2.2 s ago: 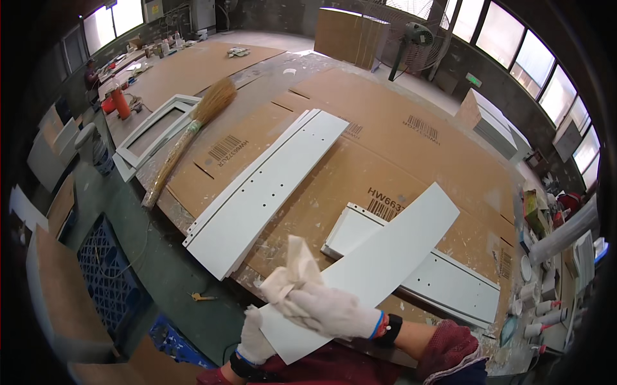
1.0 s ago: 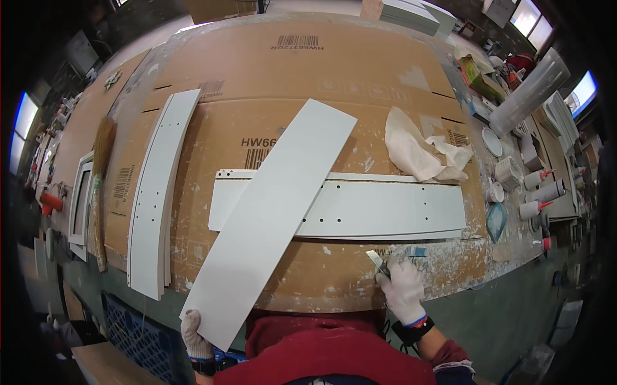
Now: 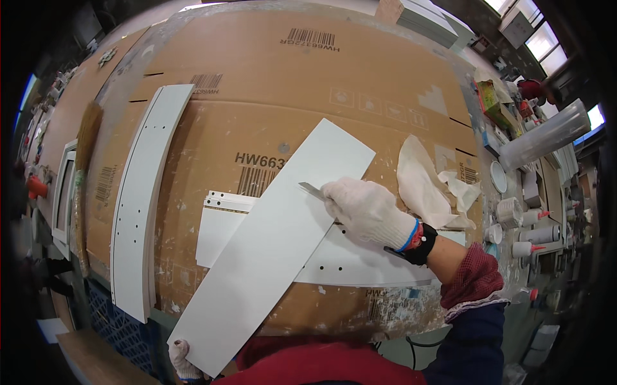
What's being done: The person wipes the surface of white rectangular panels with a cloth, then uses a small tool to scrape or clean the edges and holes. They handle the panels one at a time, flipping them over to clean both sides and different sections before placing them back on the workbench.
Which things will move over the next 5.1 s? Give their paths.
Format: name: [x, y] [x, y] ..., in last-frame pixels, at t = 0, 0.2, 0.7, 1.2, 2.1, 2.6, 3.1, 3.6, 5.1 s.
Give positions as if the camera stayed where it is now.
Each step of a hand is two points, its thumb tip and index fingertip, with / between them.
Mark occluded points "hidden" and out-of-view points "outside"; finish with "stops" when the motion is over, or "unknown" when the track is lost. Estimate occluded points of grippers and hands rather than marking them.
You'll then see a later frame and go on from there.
white rectangular panel: [270, 245] [275, 249] [280, 250] [278, 248] [259, 230] [272, 240] [268, 240] stops
thin metal scraper blade: [312, 191] [325, 171] [327, 185] [324, 183] [386, 281] hidden hidden hidden hidden
clear bottle with red cap: [516, 296] [516, 296] [516, 296] [516, 296] [516, 296] [505, 293] [484, 185] [423, 161] [504, 283]
left hand: [179, 340]/[186, 326] [180, 342]/[186, 329] [180, 349]/[185, 336] [182, 348]/[186, 337] [179, 328]/[183, 319] [179, 327]/[186, 313] [178, 326]/[188, 319] [179, 329]/[192, 323] [181, 329]/[189, 314]
right hand: [333, 202]/[331, 197] [342, 186]/[342, 181] [352, 201]/[347, 192] [357, 190]/[353, 183] [395, 300]/[394, 289] [508, 287]/[517, 296] [470, 196]/[497, 163] [423, 164]/[417, 138] [502, 274]/[511, 283]

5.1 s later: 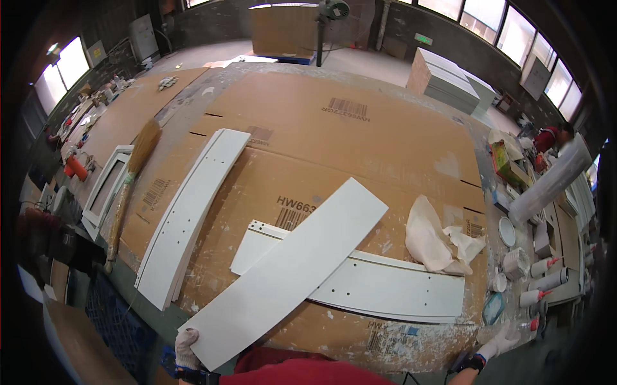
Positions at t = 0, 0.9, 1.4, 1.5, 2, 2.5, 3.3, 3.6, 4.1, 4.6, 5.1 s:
white rectangular panel: [287, 272] [294, 279] [288, 292] [294, 286] [298, 285] [298, 278] [288, 292] [291, 274] [267, 300] [255, 301] [251, 302]
cream wiping cloth: [439, 241] [425, 233] [324, 242] [335, 230] [356, 214] [388, 188] [355, 206] [267, 286] [364, 206] [208, 364] [389, 281]
left hand: [191, 330]/[201, 321] [193, 334]/[206, 326] [194, 342]/[203, 334] [193, 343]/[202, 335] [191, 344]/[198, 337] [194, 340]/[200, 334] [199, 340]/[206, 333] [190, 328]/[202, 323] [193, 326]/[209, 316] [173, 319]/[214, 311] [193, 320]/[217, 312]
right hand: [507, 322]/[518, 330] [422, 258]/[423, 240] [328, 252]/[335, 250] [338, 239]/[346, 238] [366, 222]/[368, 216] [397, 197]/[399, 187] [356, 215]/[357, 210] [262, 310]/[262, 305] [346, 207]/[345, 197] [239, 377]/[230, 371] [399, 234]/[399, 225]

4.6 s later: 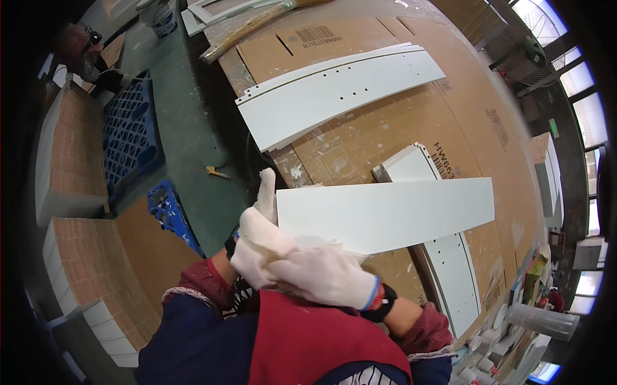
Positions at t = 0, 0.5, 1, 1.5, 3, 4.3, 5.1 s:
white rectangular panel: [395, 217] [386, 214] [380, 214] [378, 218] [386, 215] [412, 220] [411, 218]
cream wiping cloth: [268, 248] [446, 274] [302, 217] [325, 229] [293, 193] [455, 285] [455, 285]
small blue sanding block: hidden hidden hidden hidden hidden [430, 323] [368, 285]
left hand: [269, 171]/[321, 193] [293, 188]/[317, 195] [296, 177]/[322, 182] [306, 184]/[335, 192] [315, 257]/[327, 231] [354, 268]/[368, 266] [348, 284]/[361, 275]
right hand: [294, 281]/[287, 268] [492, 248]/[492, 242] [290, 253]/[295, 248] [321, 266]/[329, 260] [306, 225]/[305, 219] [427, 325]/[438, 320] [361, 293]/[374, 275]

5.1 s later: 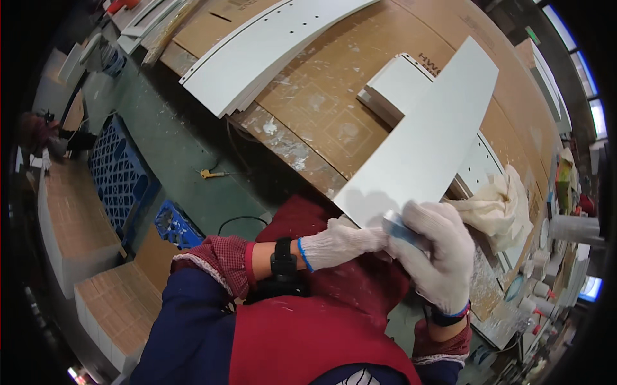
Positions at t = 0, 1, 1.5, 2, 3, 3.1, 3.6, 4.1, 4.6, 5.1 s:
white rectangular panel: [429, 140] [433, 136] [426, 153] [428, 148] [425, 140] [428, 135] [439, 130] [456, 189] [423, 180] [419, 179]
cream wiping cloth: [496, 207] [496, 207] [496, 207] [496, 207] [496, 207] [496, 207] [496, 207] [496, 207] [496, 207] [510, 195]
small blue sanding block: [403, 231] [399, 208] [428, 269] [409, 271] [474, 260] stops
left hand: [379, 239]/[392, 224] [405, 241]/[408, 221] [393, 246]/[399, 232] [390, 239]/[393, 228] [364, 232]/[386, 229] [356, 232]/[381, 229] [374, 230]/[372, 211] [343, 228]/[367, 189] [324, 243]/[336, 216] [316, 237]/[328, 212]
right hand: [398, 246]/[408, 216] [385, 222]/[397, 191] [418, 276]/[432, 254] [399, 279]/[411, 258] [415, 261]/[415, 247] [391, 268]/[385, 253] [465, 248]/[455, 240] [479, 196]/[470, 179] [449, 201]/[438, 184] [500, 211]/[527, 194]

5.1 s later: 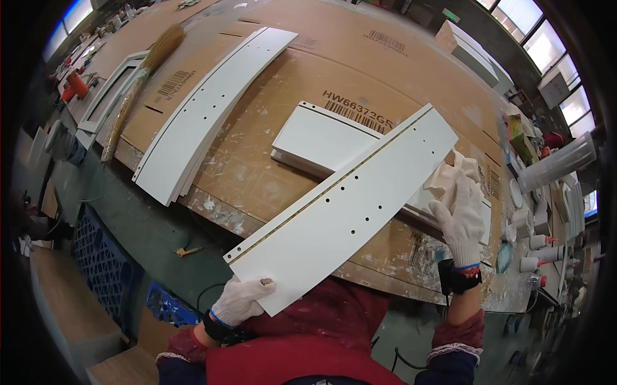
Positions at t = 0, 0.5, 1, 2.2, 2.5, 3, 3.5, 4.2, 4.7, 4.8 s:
white rectangular panel: [347, 207] [348, 210] [342, 207] [349, 221] [356, 203] [230, 114] [213, 109] [202, 106] stops
white rectangular panel: [337, 146] [337, 146] [337, 146] [337, 146] [337, 146] [337, 146] [337, 146] [337, 146] [375, 165] [368, 161]
cream wiping cloth: [448, 183] [459, 163] [386, 189] [421, 107] [468, 157] [457, 148] [447, 166] [386, 228] [375, 246] [380, 243]
left hand: [270, 284]/[276, 260] [269, 286]/[272, 269] [268, 287]/[269, 273] [251, 302]/[250, 294] [264, 279]/[267, 259] [168, 192]/[179, 179] [150, 180]/[160, 168] [227, 223]/[231, 219] [300, 148]/[272, 124] [297, 152]/[271, 128]
right hand: [441, 203]/[465, 174] [461, 174]/[463, 169] [330, 251]/[333, 236] [429, 110]/[427, 112] [472, 135]/[474, 137] [469, 143]/[468, 147] [455, 163]/[456, 159] [374, 271]/[376, 252] [379, 291]/[364, 270] [387, 276]/[372, 252]

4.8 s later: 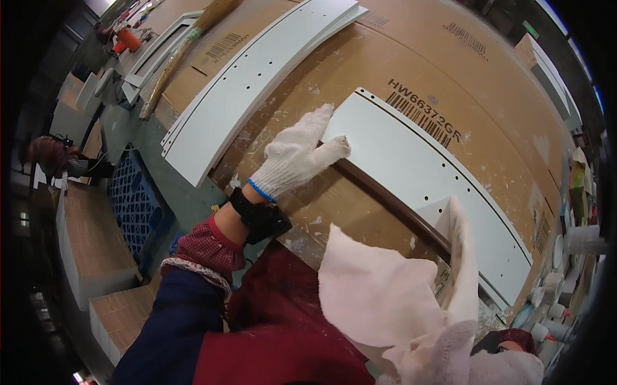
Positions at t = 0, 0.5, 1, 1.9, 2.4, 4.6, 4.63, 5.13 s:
white rectangular panel: [424, 178] [419, 214] [451, 231] [410, 235] [419, 237] [420, 244] [415, 243] [381, 240]
cream wiping cloth: [400, 294] [499, 209] [404, 182] [445, 225] [534, 240] [544, 148] [540, 150] [507, 156]
left hand: [344, 146]/[322, 111] [320, 167]/[320, 167] [327, 182]/[339, 194] [264, 214]/[269, 208] [292, 232]/[298, 229] [290, 246]/[301, 231] [283, 242]/[294, 227] [233, 228]/[249, 224]
right hand: [381, 350]/[371, 330] [484, 240]/[500, 225] [412, 208]/[443, 162] [465, 251]/[471, 234] [542, 250]/[543, 248] [585, 207]/[587, 199] [575, 211]/[580, 203] [457, 308]/[470, 293]

